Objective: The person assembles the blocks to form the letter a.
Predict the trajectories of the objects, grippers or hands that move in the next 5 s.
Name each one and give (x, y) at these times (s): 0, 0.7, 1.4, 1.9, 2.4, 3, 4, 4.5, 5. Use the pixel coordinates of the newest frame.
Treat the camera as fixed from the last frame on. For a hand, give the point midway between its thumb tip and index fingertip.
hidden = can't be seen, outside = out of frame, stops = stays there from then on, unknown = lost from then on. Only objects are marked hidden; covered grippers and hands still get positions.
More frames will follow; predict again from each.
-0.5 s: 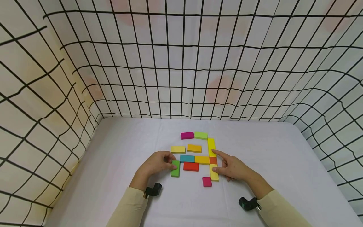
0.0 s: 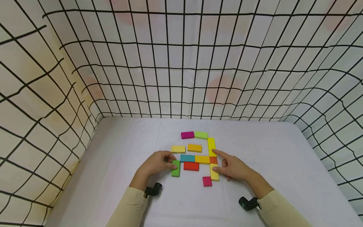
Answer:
right hand: (214, 160) (214, 160) (215, 160) (215, 165) (209, 180) (208, 182) (208, 185) stops

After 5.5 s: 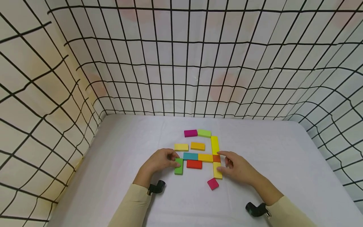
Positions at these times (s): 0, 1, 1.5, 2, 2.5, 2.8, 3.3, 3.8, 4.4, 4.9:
left hand: (182, 162) (186, 160) (192, 165) (192, 164) (193, 156) (191, 155) (191, 155) (186, 152) (182, 163) (186, 160)
right hand: (219, 162) (220, 155) stops

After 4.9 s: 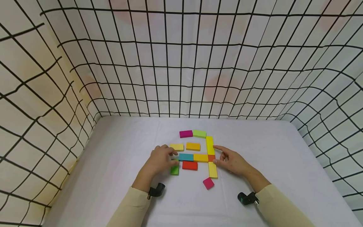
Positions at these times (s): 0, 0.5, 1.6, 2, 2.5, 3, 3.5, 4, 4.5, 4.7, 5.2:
red rectangular block: (189, 166) (190, 166) (190, 176) (190, 178) (189, 185) (185, 186) (183, 184) stops
left hand: (181, 160) (188, 166) (196, 174) (194, 178) (192, 185) (189, 186) (188, 184) stops

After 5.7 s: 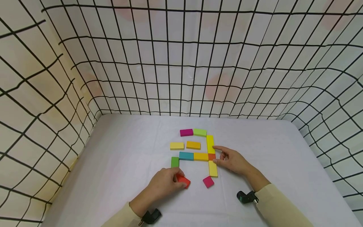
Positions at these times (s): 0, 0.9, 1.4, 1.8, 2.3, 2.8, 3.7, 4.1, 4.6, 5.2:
pale yellow rectangular block: (177, 146) (177, 146) (177, 146) (177, 146) (177, 146) (180, 149) (197, 179) (197, 185) (197, 185) (198, 187)
left hand: (188, 181) (177, 149) (178, 145) (177, 146) (176, 148) (180, 151) (195, 179) (195, 186) stops

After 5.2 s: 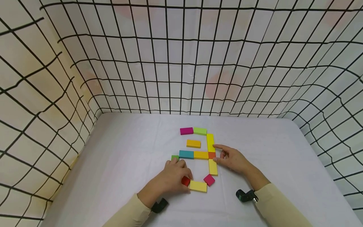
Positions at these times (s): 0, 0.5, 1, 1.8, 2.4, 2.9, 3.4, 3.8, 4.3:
left hand: (194, 186) (196, 186) (208, 185) (209, 185) (209, 185) (205, 188) (203, 185) (183, 167) (183, 178)

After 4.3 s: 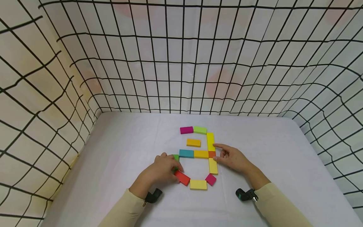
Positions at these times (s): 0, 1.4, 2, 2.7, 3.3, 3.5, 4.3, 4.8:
left hand: (183, 177) (199, 186) (198, 186) (181, 158) (178, 159) stops

